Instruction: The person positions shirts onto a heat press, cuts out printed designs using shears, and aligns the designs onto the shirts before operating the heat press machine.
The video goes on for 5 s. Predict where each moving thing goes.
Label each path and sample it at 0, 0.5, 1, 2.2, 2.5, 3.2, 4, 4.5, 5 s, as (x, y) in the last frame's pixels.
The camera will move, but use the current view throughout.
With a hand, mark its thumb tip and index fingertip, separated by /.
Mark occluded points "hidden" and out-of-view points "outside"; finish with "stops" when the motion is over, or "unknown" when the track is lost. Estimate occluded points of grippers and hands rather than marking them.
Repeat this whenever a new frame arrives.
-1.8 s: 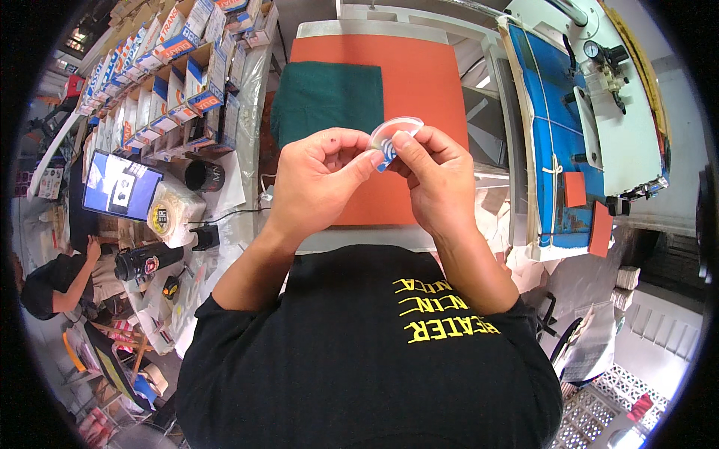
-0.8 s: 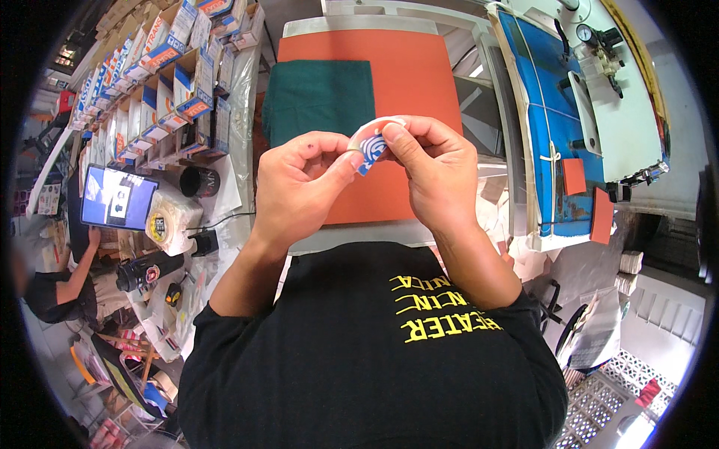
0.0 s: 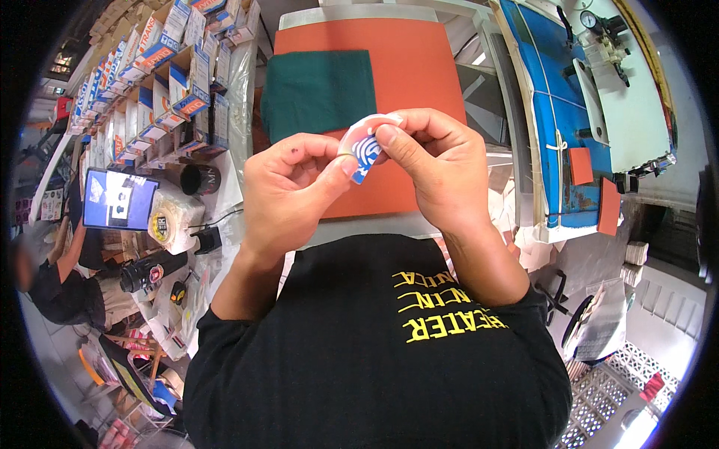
round blue logo transfer: (365, 146) (366, 157) (369, 131) (337, 100) (342, 99) (342, 104) stops
left hand: (349, 166)/(348, 152) (346, 179)/(342, 165) (348, 152)/(346, 143) (306, 111)/(304, 96) (316, 111)/(324, 96) (321, 107)/(325, 97) (327, 106)/(328, 89) stops
right hand: (383, 131)/(377, 126) (391, 138)/(384, 130) (390, 126)/(381, 125) (345, 100)/(337, 83) (346, 123)/(347, 96) (348, 138)/(351, 111) (349, 136)/(355, 110) unknown

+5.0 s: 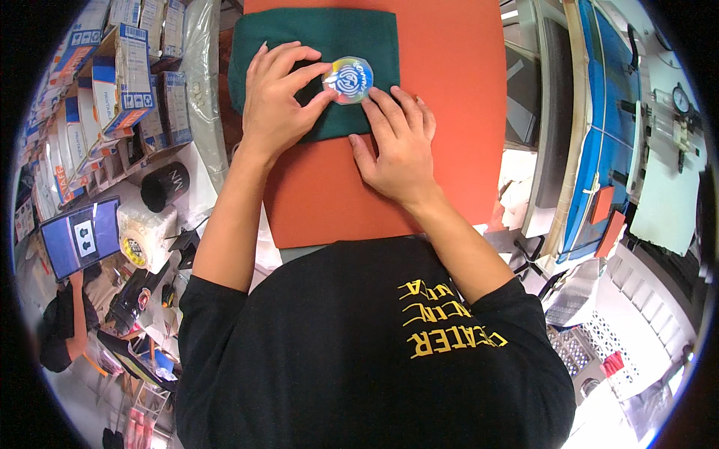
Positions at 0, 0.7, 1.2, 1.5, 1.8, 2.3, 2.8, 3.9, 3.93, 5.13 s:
round blue logo transfer: (349, 80) (350, 79) (356, 74) (355, 71) (352, 72) (354, 69) (345, 63) hidden hidden hidden
blue and white heat press head: (636, 144) (636, 144) (636, 144) (636, 144) (636, 144) (636, 144) (623, 125) (526, 181) (523, 183) (513, 286)
left hand: (327, 91)/(327, 68) (328, 91)/(329, 66) (336, 93)/(331, 67) (335, 92)/(332, 68) (332, 93)/(329, 69) (320, 71)/(326, 62) (230, 196)/(230, 190) (284, 263)/(283, 258) (287, 266)/(286, 260) (354, 275)/(351, 273)
right hand: (358, 139)/(369, 102) (357, 138)/(369, 101) (360, 133)/(371, 100) (360, 126)/(370, 97) (361, 126)/(370, 99) (442, 99)/(448, 92) (635, 207)/(629, 210) (518, 301)/(624, 341) (517, 303)/(624, 341) (491, 312)/(530, 335)

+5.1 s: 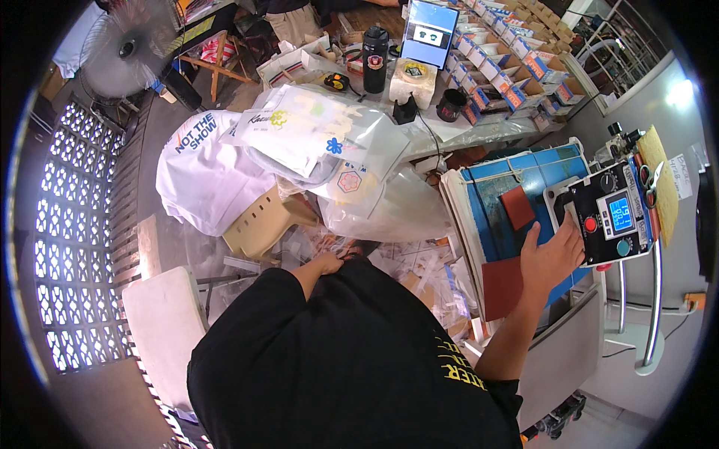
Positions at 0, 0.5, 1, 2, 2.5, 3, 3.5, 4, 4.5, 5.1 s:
translucent transfer sheet with flower prints: (308, 128) (308, 128) (313, 130) (319, 118) stops
left hand: (340, 262)/(336, 262) (288, 143)/(276, 139) (281, 130)/(270, 131) (284, 99)/(284, 101) (276, 129)/(276, 137) (308, 277)/(308, 279) (331, 239)/(325, 238) (343, 265)/(333, 262) (323, 273)/(318, 274) (337, 268)/(329, 268)
right hand: (542, 226)/(570, 210) (541, 225)/(570, 211) (545, 222)/(571, 214) (542, 227)/(572, 212) (541, 229)/(572, 211) (541, 223)/(569, 213) (549, 209)/(566, 211) stops

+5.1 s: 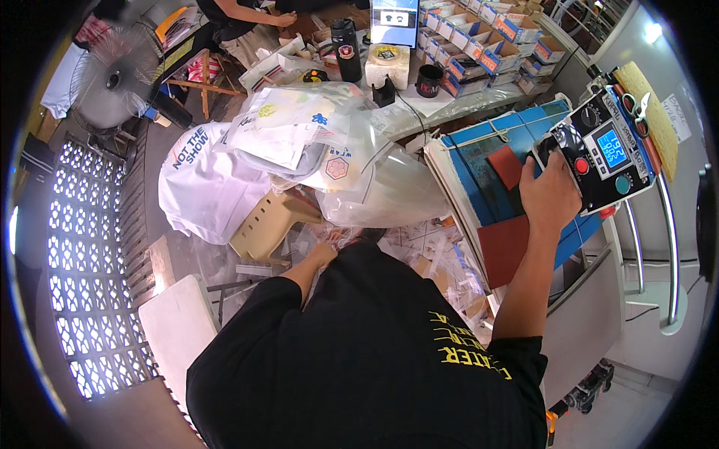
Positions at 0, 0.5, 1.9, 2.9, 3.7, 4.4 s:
round blue logo transfer: hidden hidden (519, 135) (525, 120) (527, 148) (528, 170)
dark green T-shirt: hidden hidden (497, 136) (501, 88) (484, 121) (471, 120)
blue and white heat press head: (544, 161) (545, 144) (575, 182) (619, 274) stops
small clear backing film: hidden hidden hidden hidden (466, 129) (479, 141)
left hand: (336, 257)/(329, 258) (342, 242)/(334, 244) (425, 139)/(427, 143) (539, 86)/(542, 85) (432, 154)/(432, 147) (414, 149)/(421, 137)
right hand: (534, 161)/(553, 158) (534, 161)/(550, 164) (557, 220)/(561, 247) (548, 155)/(569, 153) (468, 151)/(474, 138) (491, 143)/(489, 141)

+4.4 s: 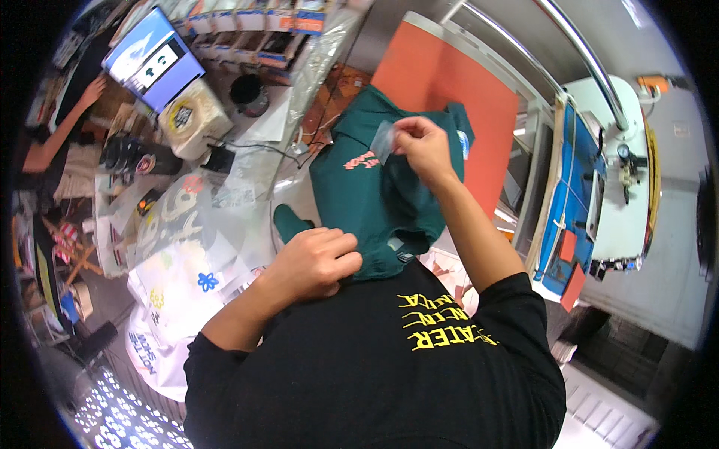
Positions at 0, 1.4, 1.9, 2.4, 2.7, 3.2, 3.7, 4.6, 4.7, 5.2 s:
round blue logo transfer: (463, 144) hidden hidden hidden hidden hidden (516, 126) (527, 130) (529, 130) (537, 133)
dark green T-shirt: (382, 185) hidden hidden (508, 85) (447, 142) (430, 130) (434, 124) (429, 131) (428, 137) (466, 134)

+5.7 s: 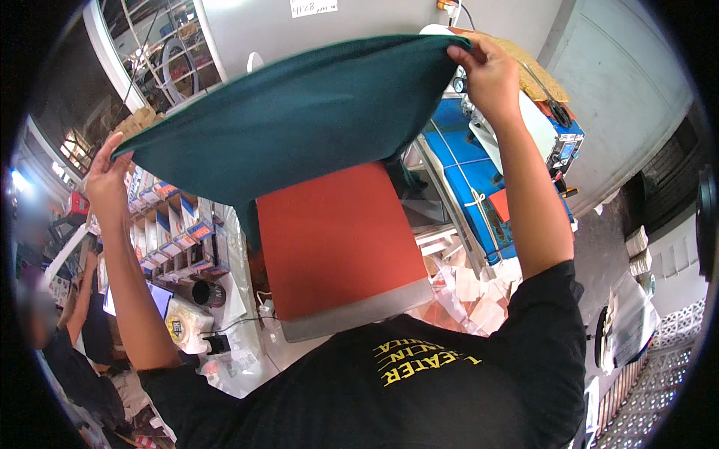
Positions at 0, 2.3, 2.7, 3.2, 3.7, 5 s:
dark green T-shirt: (315, 118) (284, 113) (296, 69) (334, 209) (339, 242) (337, 244)
right hand: (448, 50)/(453, 44) outside outside (472, 215)/(476, 211) (464, 286)/(463, 277) (490, 153)/(500, 145)

